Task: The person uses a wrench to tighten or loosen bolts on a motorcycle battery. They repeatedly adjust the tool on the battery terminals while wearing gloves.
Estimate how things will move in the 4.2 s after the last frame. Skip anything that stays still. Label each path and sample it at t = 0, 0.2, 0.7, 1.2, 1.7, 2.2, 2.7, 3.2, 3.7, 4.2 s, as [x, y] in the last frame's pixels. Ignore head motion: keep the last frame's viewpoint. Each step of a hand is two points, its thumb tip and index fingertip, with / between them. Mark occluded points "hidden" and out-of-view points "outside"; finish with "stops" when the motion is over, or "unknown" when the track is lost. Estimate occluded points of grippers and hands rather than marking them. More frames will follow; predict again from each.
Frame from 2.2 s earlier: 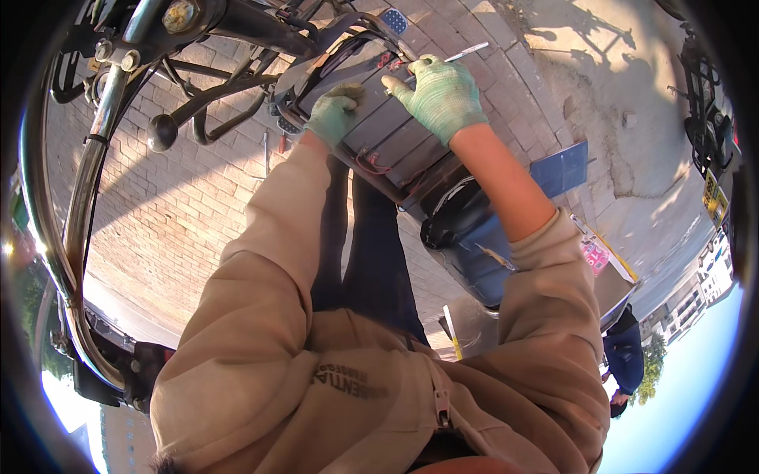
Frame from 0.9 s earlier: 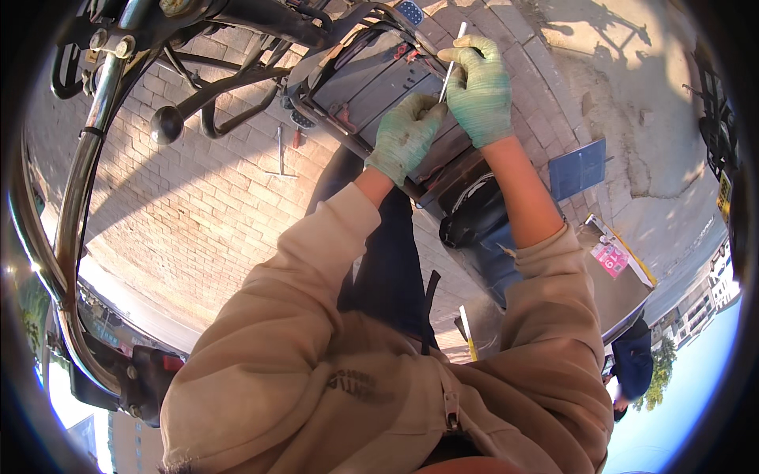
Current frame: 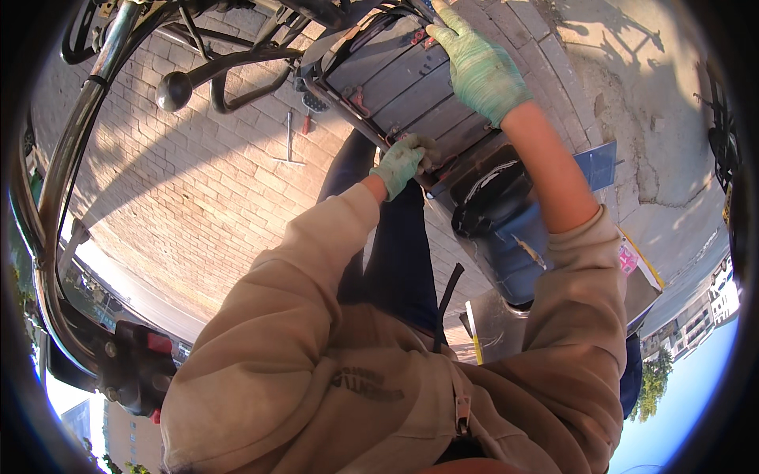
metal T-handle socket wrench: [436, 19] [429, 32] [467, 40] [461, 50] [481, 23] [474, 53] [456, 32] [486, 77] [436, 42] [453, 44]
left hand: [422, 148]/[434, 146] [415, 151]/[429, 141] [381, 135]/[390, 125] [336, 37]/[346, 32] [346, 36]/[356, 31] [323, 53]/[330, 50] [358, 51]/[358, 55] [408, 36]/[398, 29] [401, 48]/[406, 33] [388, 42]/[392, 33]
right hand: [437, 58]/[436, 44] [456, 49]/[444, 36] [467, 46]/[454, 34] [478, 38]/[468, 31] [482, 35]/[472, 4] [477, 46]/[468, 39] [488, 39]/[469, 24] [453, 102]/[458, 88] [432, 52]/[431, 41] [485, 50]/[468, 33]

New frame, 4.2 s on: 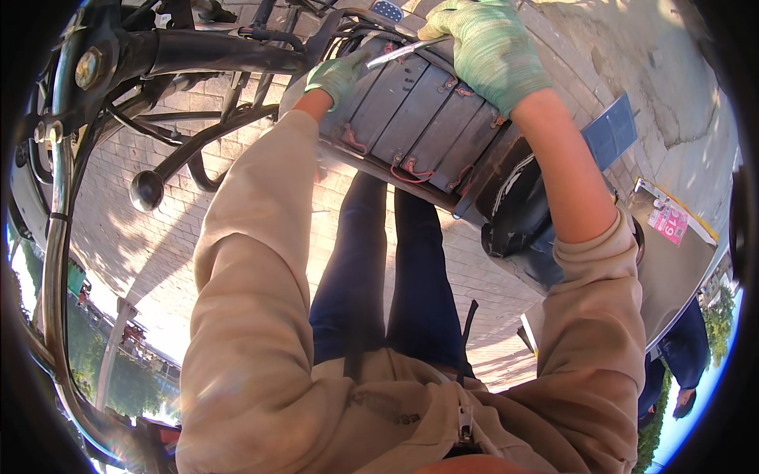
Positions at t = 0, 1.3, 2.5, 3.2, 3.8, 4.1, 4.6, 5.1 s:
metal T-handle socket wrench: [415, 46] [458, 19] [451, 40] [404, 42] [427, 35] [418, 39] [455, 63] [422, 65]
left hand: [361, 68]/[362, 57] [374, 72]/[381, 63] [370, 137]/[373, 135] [381, 160]/[384, 162] [377, 124]/[383, 122] [378, 119]/[385, 119] [392, 127]/[399, 126] [377, 126]/[384, 125]
right hand: [452, 39]/[426, 27] [452, 26]/outside [443, 23]/[439, 21] [446, 24]/[442, 22] [436, 10]/outside [436, 25]/[433, 26] [431, 21]/outside [437, 19]/[436, 18]

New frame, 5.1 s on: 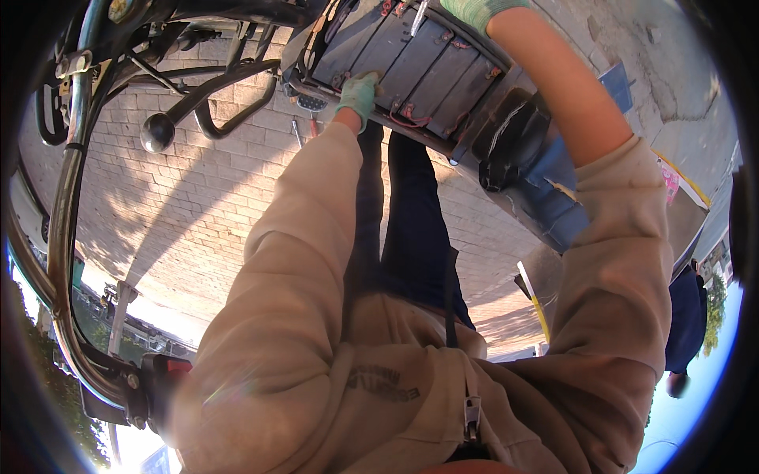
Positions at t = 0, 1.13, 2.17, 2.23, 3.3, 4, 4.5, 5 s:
metal T-handle socket wrench: [421, 14] outside [435, 6] [435, 5] outside [435, 8] [511, 37] [513, 46]
left hand: [375, 75]/[381, 75] [373, 41]/[378, 42] [411, 18]/[406, 8] [414, 19]/[410, 10] [409, 13]/[404, 6] [408, 24]/[408, 16] [400, 19]/[392, 13] [397, 12]/[394, 8]
right hand: outside outside [438, 8]/[417, 2] [436, 11]/outside outside [423, 18]/[433, 0] [499, 45]/[494, 44] [501, 53]/[496, 49]

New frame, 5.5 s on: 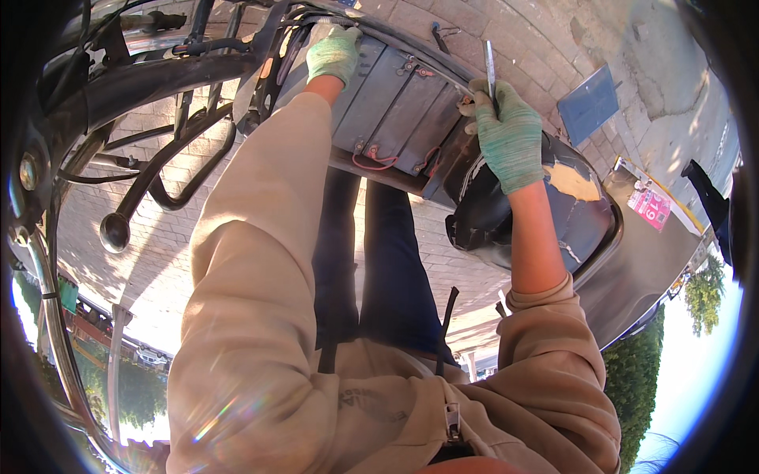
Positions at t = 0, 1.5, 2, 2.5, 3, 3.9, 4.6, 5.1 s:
metal T-handle socket wrench: [491, 83] [511, 104] [504, 114] [472, 57] [462, 28] [458, 99] [461, 54] [458, 55]
short red battery jumper wire: [427, 73] [427, 73] [427, 73] [429, 83] [409, 80] [367, 76] [377, 73] [392, 65]
left hand: [358, 43]/[355, 38] [450, 77]/[450, 92] [444, 79]/[448, 93] [419, 63]/[427, 84] [480, 28]/[455, 45] [411, 85]/[436, 103] [384, 114]/[391, 109] [375, 70]/[383, 67]
right hand: [476, 93]/[471, 87] [500, 97]/[493, 94] [487, 103]/[480, 100] [438, 77]/[439, 74] [420, 60]/[433, 52] [456, 125]/[479, 124] [452, 100]/[430, 73] [465, 95]/[457, 57]

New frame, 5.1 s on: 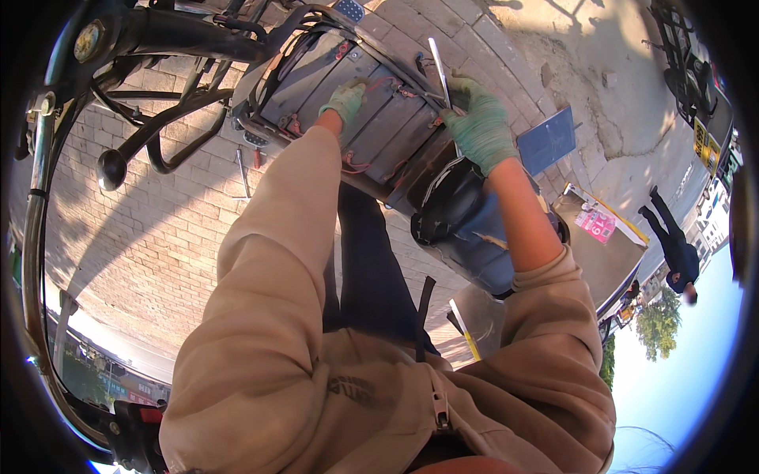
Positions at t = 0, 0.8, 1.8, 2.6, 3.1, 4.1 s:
metal T-handle socket wrench: [442, 81] [420, 94] [450, 72] [444, 100] [444, 91] [457, 120]
short red battery jumper wire: [378, 83] [368, 81] [385, 78] [424, 122] [425, 123] [437, 116]
left hand: [363, 85]/[369, 84] [362, 81]/[351, 81] [373, 66]/[370, 67] [417, 83]/[415, 95] [413, 81]/[414, 91] [423, 87]/[431, 93]
right hand: [442, 113]/[441, 82] [455, 113]/[438, 91] [437, 112]/[415, 93] [444, 118]/[427, 101] [451, 122]/[438, 114] [462, 123]/[448, 112]

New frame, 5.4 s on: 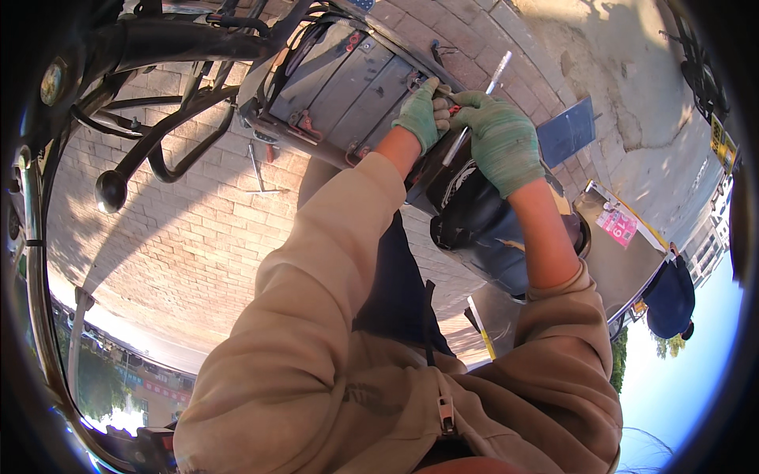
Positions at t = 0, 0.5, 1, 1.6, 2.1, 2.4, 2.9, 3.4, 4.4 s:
metal T-handle socket wrench: [477, 109] [479, 98] [480, 106] [492, 120] [470, 129] [469, 112] [503, 111] [500, 112] [515, 89]
short red battery jumper wire: [454, 109] [458, 112] [458, 111] [439, 103] [425, 98] stops
left hand: [437, 81]/[443, 90] [436, 78]/[449, 86] [438, 82]/[449, 91] [445, 86]/[454, 93] [404, 105]/[413, 108] [378, 94]/[377, 90] [403, 62]/[393, 58] [402, 63]/[394, 63] [392, 138]/[402, 135]
right hand: [465, 123]/[454, 101] [473, 117]/[462, 103] [477, 124]/[464, 109] [498, 103]/[512, 78] [492, 126]/[480, 117] [495, 133]/[485, 118] [520, 132]/[513, 120] [513, 133]/[507, 122] [507, 93]/[508, 89]

